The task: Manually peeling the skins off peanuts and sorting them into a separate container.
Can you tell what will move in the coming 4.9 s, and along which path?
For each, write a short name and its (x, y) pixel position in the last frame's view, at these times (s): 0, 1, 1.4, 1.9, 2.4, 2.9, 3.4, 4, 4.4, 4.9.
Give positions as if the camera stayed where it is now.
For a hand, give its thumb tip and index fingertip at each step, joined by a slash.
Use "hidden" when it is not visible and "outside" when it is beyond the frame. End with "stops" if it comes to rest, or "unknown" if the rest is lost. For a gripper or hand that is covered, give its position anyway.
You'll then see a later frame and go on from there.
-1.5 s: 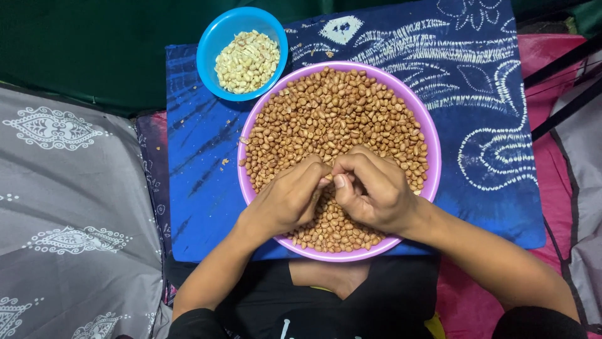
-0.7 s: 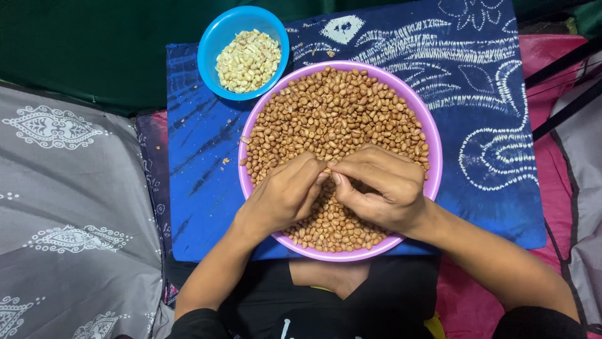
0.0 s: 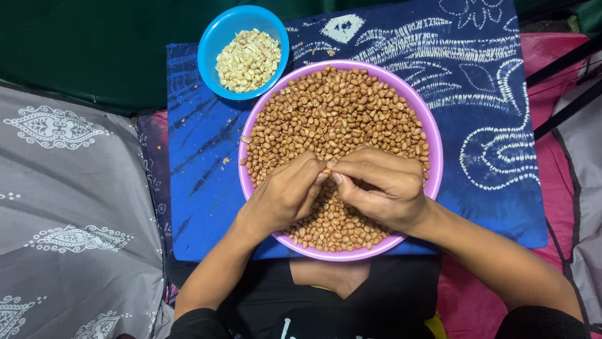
left hand: (323, 176)/(328, 173) (326, 176)/(330, 175) (320, 174)/(329, 174) (320, 169)/(329, 173) (321, 173)/(322, 186) (318, 175)/(318, 188) (316, 175)/(321, 180) (318, 175)/(318, 180) (318, 175)/(320, 179) (319, 175)/(322, 174)

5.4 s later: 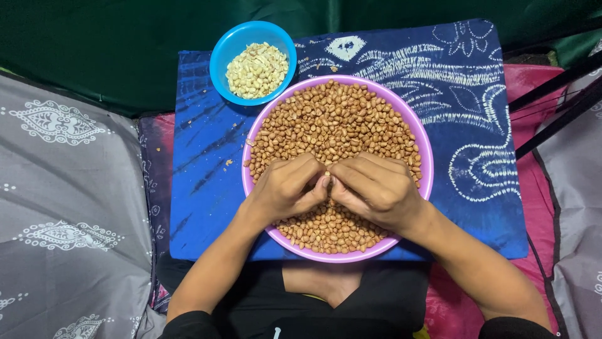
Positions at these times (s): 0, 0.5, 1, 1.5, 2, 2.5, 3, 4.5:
left hand: (327, 176)/(324, 176) (326, 175)/(324, 175) (328, 177)/(328, 177) (329, 179)/(329, 180) (328, 177)/(330, 173) (332, 177)/(329, 174) (328, 173)/(331, 168) (324, 169)/(331, 161)

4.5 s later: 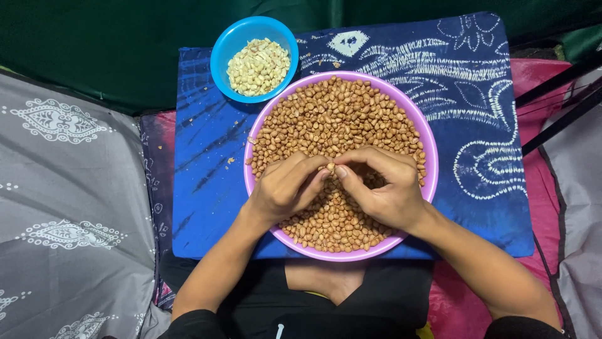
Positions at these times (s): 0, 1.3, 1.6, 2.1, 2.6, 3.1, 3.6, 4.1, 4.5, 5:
peanut: (331, 167) (333, 173) (327, 171) (318, 172) (327, 173) (329, 171) (331, 172) (334, 172) stops
right hand: (342, 167)/(337, 167) (339, 170)/(337, 163) (352, 173)/(352, 177) (340, 174)/(318, 166) (338, 177)/(328, 173) (339, 175)/(329, 169) (337, 178)/(332, 167) (338, 176)/(337, 171) (346, 173)/(333, 169) (341, 174)/(334, 173)

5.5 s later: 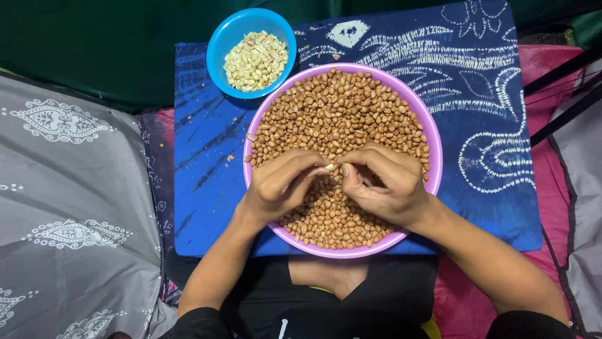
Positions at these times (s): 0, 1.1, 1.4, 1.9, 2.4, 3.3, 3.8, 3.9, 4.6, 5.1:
peanut: (330, 168) (335, 178) (333, 171) (333, 168) (333, 171) (338, 179) stops
left hand: (319, 166)/(325, 161) (320, 172)/(332, 174) (319, 175)/(327, 170) (319, 174)/(329, 170) (317, 170)/(328, 177) (327, 188)/(334, 188) (324, 184)/(332, 182) (324, 182)/(330, 182) (327, 178)/(331, 180) (330, 187)/(333, 187)
right hand: (346, 163)/(341, 163) (343, 167)/(334, 175) (345, 171)/(338, 171) (343, 169)/(338, 169) (343, 171)/(333, 169) (363, 161)/(359, 186) (356, 166)/(341, 178) (361, 163)/(348, 180) (342, 171)/(331, 166) (346, 171)/(333, 172)

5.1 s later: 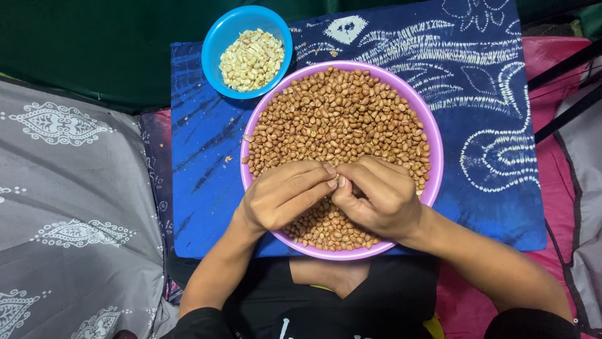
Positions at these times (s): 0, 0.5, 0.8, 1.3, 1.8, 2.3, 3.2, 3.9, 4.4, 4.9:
left hand: (327, 189)/(331, 188) (324, 190)/(328, 189) (328, 193)/(332, 194) (323, 182)/(327, 182) (315, 178)/(324, 171) (315, 175)/(322, 173) (321, 183)/(328, 182) (324, 193)/(329, 187) (327, 193)/(329, 187) (328, 195)/(332, 187)

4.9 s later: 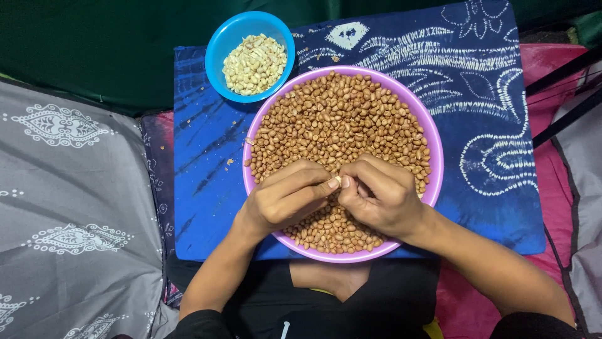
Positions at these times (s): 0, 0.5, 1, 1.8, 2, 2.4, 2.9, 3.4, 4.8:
peanut: (338, 180) (337, 179) (338, 182) (246, 94) (238, 64) hidden hidden hidden hidden
left hand: (332, 194)/(335, 187) (334, 194)/(335, 186) (333, 197)/(333, 189) (237, 102)/(240, 94) (226, 70)/(232, 65) (221, 68)/(227, 61) (298, 179)/(248, 114) (292, 154)/(270, 114) (290, 159)/(305, 152)
right hand: (345, 173)/(336, 178) (346, 173)/(337, 179) (351, 171)/(342, 180) (260, 95)/(253, 98) (252, 68)/(246, 70) (259, 68)/(247, 76) (335, 183)/(335, 96) (325, 166)/(310, 112) (317, 159)/(313, 152)

